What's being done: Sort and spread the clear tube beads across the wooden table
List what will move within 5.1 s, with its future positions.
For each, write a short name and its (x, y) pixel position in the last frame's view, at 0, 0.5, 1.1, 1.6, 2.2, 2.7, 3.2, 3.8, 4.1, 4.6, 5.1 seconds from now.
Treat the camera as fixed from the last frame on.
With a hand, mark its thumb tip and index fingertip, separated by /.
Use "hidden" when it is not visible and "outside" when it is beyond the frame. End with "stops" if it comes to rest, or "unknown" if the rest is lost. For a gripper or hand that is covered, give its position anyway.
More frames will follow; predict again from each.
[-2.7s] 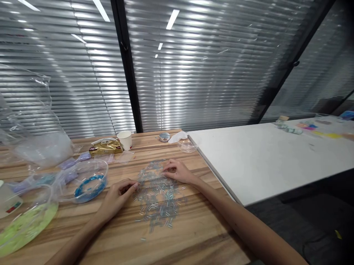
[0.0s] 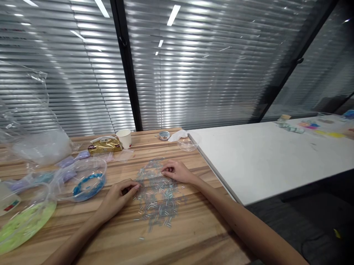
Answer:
left hand: (140, 186)/(143, 188) (141, 188)/(143, 190) (142, 186)/(143, 187) (141, 186)/(143, 187) (140, 186)/(142, 189) (140, 186)/(142, 189) (142, 192)/(150, 180) (145, 199)/(152, 186) (145, 201)/(153, 192) (152, 229)/(163, 200) (155, 259)/(171, 215)
right hand: (164, 174)/(161, 173) (164, 173)/(161, 172) (165, 173)/(163, 172) (165, 173)/(163, 172) (167, 166)/(166, 165) (165, 169)/(163, 169) (167, 168)/(166, 168) (168, 167)/(167, 168) (168, 166)/(168, 167) (168, 170)/(167, 169) (166, 173)/(166, 174)

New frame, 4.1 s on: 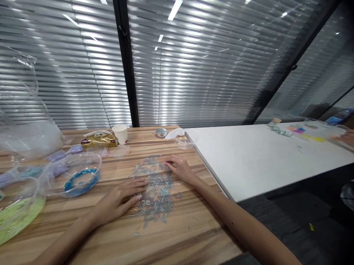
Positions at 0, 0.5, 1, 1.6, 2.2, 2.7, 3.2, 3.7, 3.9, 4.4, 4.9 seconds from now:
pile of clear tube beads: (155, 189) (155, 189) (153, 186) (153, 185) (154, 188) (152, 185) (152, 184) (154, 183) (153, 182) (157, 182) (155, 185)
left hand: (141, 197)/(149, 189) (147, 225)/(159, 196) (149, 255)/(167, 212) (148, 248)/(163, 207) (144, 205)/(153, 185) (153, 237)/(164, 204) (149, 223)/(158, 193) (153, 231)/(166, 205) (153, 232)/(166, 203) (154, 231)/(166, 200) (164, 259)/(179, 221)
right hand: (165, 163)/(164, 165) (164, 167)/(164, 167) (162, 170)/(162, 171) (162, 169)/(163, 171) (163, 167)/(163, 170) (175, 222)/(162, 209) (175, 224)/(163, 207) (179, 241)/(166, 221) (180, 240)/(169, 218) (186, 224)/(180, 200) (185, 226)/(179, 203)

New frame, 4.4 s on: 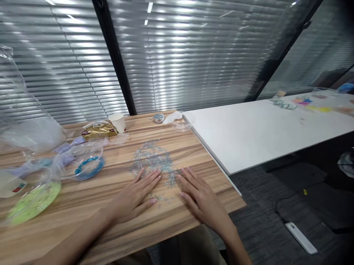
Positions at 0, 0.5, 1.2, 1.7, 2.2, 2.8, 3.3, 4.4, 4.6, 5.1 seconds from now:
left hand: (156, 201)/(163, 176) (165, 219)/(176, 192) (155, 197)/(160, 171) (145, 185)/(150, 164) (135, 167)/(139, 156) (136, 167)/(138, 155) (136, 165)/(139, 154) (131, 184)/(138, 180) (131, 188)/(139, 182) (133, 191)/(142, 179)
right hand: (183, 194)/(176, 176) (182, 195)/(176, 178) (183, 192)/(178, 177) (183, 192)/(177, 176) (183, 193)/(177, 177) (182, 192)/(177, 177) (181, 192)/(176, 175) (153, 181)/(149, 178) (153, 183)/(149, 182) (153, 183)/(150, 183)

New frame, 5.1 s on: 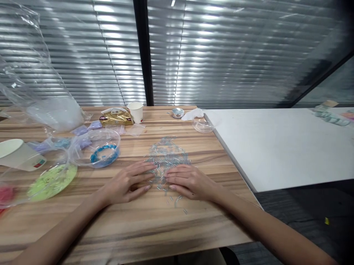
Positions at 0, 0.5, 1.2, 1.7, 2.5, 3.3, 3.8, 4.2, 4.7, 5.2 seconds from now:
pile of clear tube beads: (168, 158) (169, 159) (168, 158) (169, 157) (171, 162) stops
left hand: (147, 188)/(157, 177) (147, 187)/(157, 179) (148, 192)/(161, 180) (153, 197)/(166, 179) (153, 194)/(165, 174) (149, 195)/(162, 180) (153, 202)/(167, 179) (160, 203)/(173, 183) (162, 203)/(176, 185) (158, 198)/(171, 183)
right hand: (172, 187)/(167, 184) (172, 188)/(165, 186) (170, 191)/(163, 187) (171, 188)/(167, 185) (199, 140)/(199, 126) (203, 139)/(202, 126) (204, 136)/(205, 124) (205, 135)/(204, 125) stops

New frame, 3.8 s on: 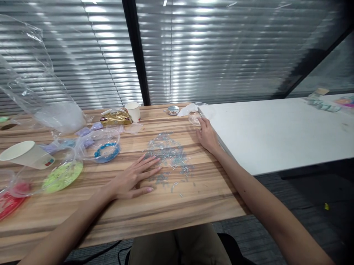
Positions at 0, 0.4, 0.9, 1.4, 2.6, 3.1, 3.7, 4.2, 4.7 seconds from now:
left hand: (152, 189)/(163, 168) (158, 189)/(169, 171) (160, 189)/(171, 173) (156, 185)/(167, 172) (157, 189)/(166, 182) (156, 183)/(163, 177) stops

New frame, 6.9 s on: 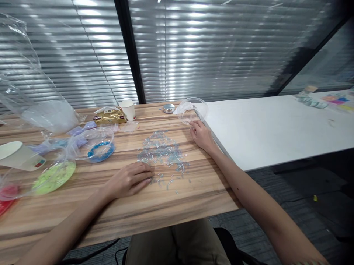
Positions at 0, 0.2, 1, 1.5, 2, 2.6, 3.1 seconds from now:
empty clear plastic bowl: (194, 110) (193, 110) (190, 112) (188, 114) (186, 114) (183, 116) (184, 116)
right hand: (192, 129)/(189, 124) (193, 129)/(189, 124) (193, 129)/(188, 127) (192, 129)/(188, 130) stops

